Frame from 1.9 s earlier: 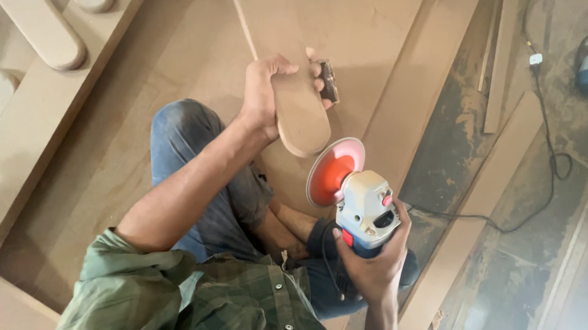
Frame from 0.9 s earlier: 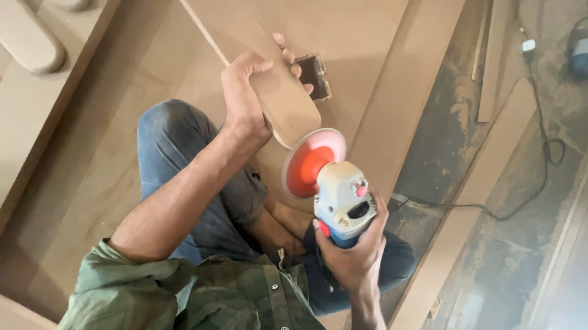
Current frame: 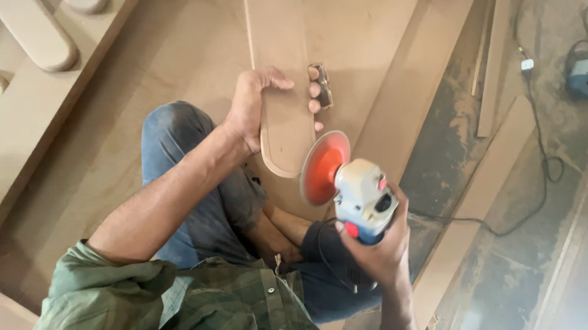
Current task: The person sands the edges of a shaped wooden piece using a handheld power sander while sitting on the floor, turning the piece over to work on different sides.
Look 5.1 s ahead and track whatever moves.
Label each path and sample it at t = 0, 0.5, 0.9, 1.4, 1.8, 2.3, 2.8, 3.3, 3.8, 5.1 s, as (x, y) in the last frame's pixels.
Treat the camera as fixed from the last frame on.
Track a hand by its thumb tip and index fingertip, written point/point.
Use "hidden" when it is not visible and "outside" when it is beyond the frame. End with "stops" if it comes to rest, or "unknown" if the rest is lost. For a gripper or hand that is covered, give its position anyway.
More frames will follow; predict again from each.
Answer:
oblong wooden piece with rounded ends: (282, 75) (279, 68) (285, 78) (285, 82) (283, 83) (285, 78) (276, 69) (259, 57) (253, 53) (239, 54)
power sander with orange disc: (365, 207) (370, 221) (363, 215) (348, 211) (344, 220) (360, 215) (342, 208) (354, 207) (343, 197) (351, 190)
left hand: (285, 80)/(313, 72) (287, 68)/(312, 73) (294, 73)/(287, 53) (295, 77)/(288, 53) (294, 78)/(289, 55) (294, 75)/(285, 54) (286, 68)/(272, 47) (267, 48)/(232, 36) (263, 50)/(232, 40) (253, 55)/(213, 51)
right hand: (340, 225)/(386, 182) (346, 237)/(395, 198) (337, 232)/(388, 194) (325, 228)/(372, 187) (323, 236)/(371, 196) (332, 229)/(382, 195) (319, 226)/(366, 190) (327, 220)/(381, 192) (318, 209)/(372, 180) (324, 204)/(376, 176)

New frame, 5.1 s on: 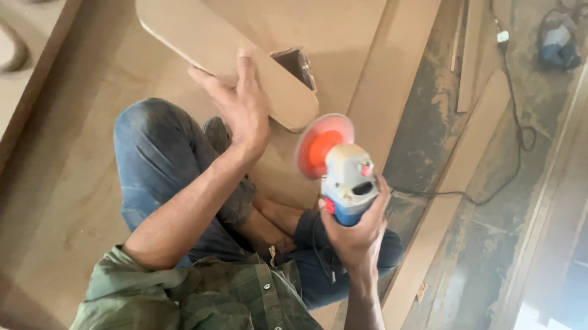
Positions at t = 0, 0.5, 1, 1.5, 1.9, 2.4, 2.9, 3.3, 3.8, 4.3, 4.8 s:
oblong wooden piece with rounded ends: (228, 55) (242, 66) (250, 69) (260, 78) (281, 98) (308, 88) (300, 73) (311, 88) (315, 106) (295, 109) (300, 105)
power sander with orange disc: (349, 189) (365, 194) (361, 187) (356, 186) (377, 196) (363, 200) (335, 202) (363, 198) (348, 190) (364, 178) (323, 167)
left hand: (243, 56)/(200, 52) (252, 61)/(227, 48) (263, 64)/(240, 49) (271, 75)/(254, 54) (283, 117)/(279, 71) (290, 117)/(290, 105) (294, 104)/(289, 91) (296, 111)/(300, 88) (293, 117)/(297, 92) (275, 107)/(277, 99) (273, 105)/(270, 119)
right hand: (323, 204)/(373, 174) (339, 209)/(384, 173) (338, 206)/(380, 167) (337, 208)/(374, 165) (355, 212)/(387, 178) (339, 215)/(381, 184) (314, 217)/(361, 184) (336, 213)/(381, 179) (329, 207)/(371, 170) (342, 194)/(381, 161) (312, 186)/(342, 145)

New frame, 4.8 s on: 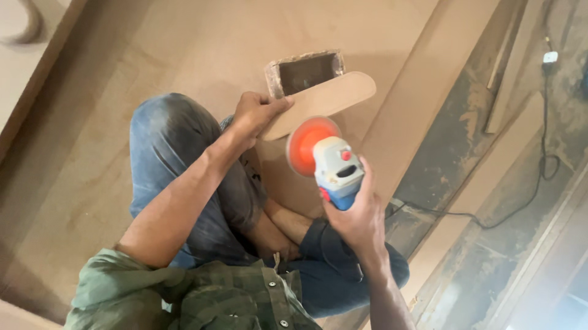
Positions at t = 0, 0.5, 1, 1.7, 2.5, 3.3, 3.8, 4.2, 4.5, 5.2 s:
power sander with orange disc: (338, 175) (349, 155) (389, 155) (336, 168) (338, 181) (372, 148) (373, 175) (310, 187) (315, 186) (324, 182)
right hand: (324, 194)/(361, 155) (336, 176)/(373, 139) (366, 169)/(408, 142) (321, 189)/(359, 148) (323, 199)/(359, 167) (353, 163)/(390, 135) (352, 190)/(393, 163) (295, 207)/(330, 169) (296, 203)/(334, 167) (305, 199)/(343, 165)

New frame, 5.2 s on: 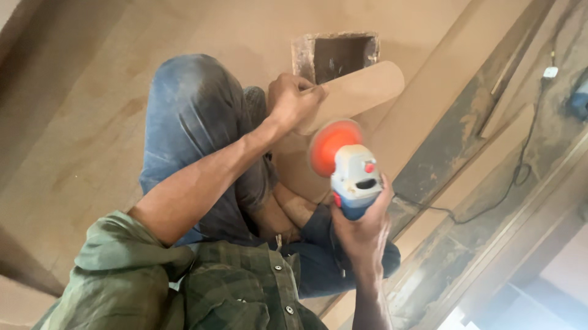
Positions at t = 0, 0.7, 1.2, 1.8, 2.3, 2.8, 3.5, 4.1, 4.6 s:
oblong wooden piece with rounded ends: (349, 95) (346, 96) (349, 99) (353, 101) (350, 108) (354, 102) (352, 96) stops
power sander with orange disc: (356, 184) (358, 184) (356, 176) (352, 182) (421, 145) (401, 187) (358, 190) (367, 187) (355, 180)
right hand: (334, 198)/(380, 170) (335, 195)/(383, 170) (337, 192)/(379, 164) (337, 198)/(379, 165) (399, 156)/(442, 138) (374, 198)/(422, 179) (335, 203)/(382, 175) (341, 199)/(388, 176) (337, 196)/(383, 164)

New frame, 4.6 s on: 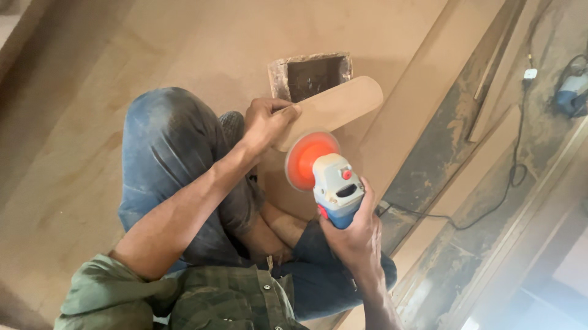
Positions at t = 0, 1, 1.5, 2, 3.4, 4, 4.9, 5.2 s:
oblong wooden piece with rounded ends: (328, 111) (315, 108) (293, 68) (272, 99) (296, 49) (318, 51) (335, 68) (337, 70)
power sander with orange disc: (338, 192) (424, 191) (412, 231) (405, 235) (370, 214) (372, 220) (391, 229) (377, 233)
left hand: (297, 108)/(296, 110) (276, 96)/(268, 91) (267, 43)/(259, 33) (288, 113)/(296, 102) (335, 89)/(337, 64) (357, 90)/(359, 68) (360, 88)/(365, 81) (355, 92)/(367, 82)
right hand: (322, 209)/(364, 174) (403, 197)/(425, 184) (392, 235)/(413, 217) (385, 244)/(405, 224) (340, 222)/(399, 201) (341, 230)/(408, 212) (359, 240)/(413, 214) (345, 243)/(408, 217)

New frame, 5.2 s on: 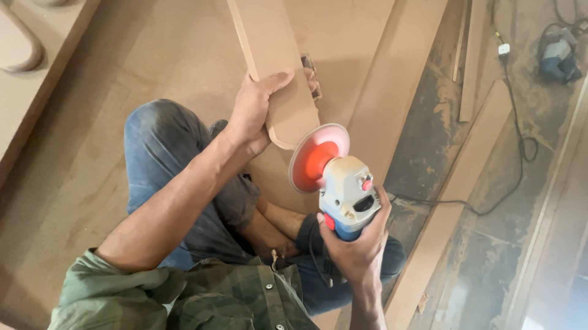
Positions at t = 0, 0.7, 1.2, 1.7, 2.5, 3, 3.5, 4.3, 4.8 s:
oblong wooden piece with rounded ends: (273, 60) (292, 70) (298, 77) (279, 58) (254, 50) (233, 47) (228, 58) (233, 55) (232, 53)
power sander with orange disc: (349, 203) (356, 201) (360, 190) (355, 202) (344, 191) (351, 191) (350, 188) (352, 185) (362, 185)
left hand: (290, 74)/(302, 66) (293, 86)/(288, 61) (299, 93)/(295, 66) (292, 78)/(270, 59) (281, 71)/(248, 55) (277, 80)/(226, 69) (279, 84)/(265, 68) (279, 81)/(270, 64) (279, 80)/(273, 57)
right hand: (322, 217)/(375, 183) (329, 216)/(380, 182) (334, 206)/(374, 171) (327, 215)/(380, 185) (318, 203)/(372, 176) (320, 200)/(375, 178) (320, 200)/(376, 176) (326, 200)/(378, 174) (334, 197)/(384, 170)

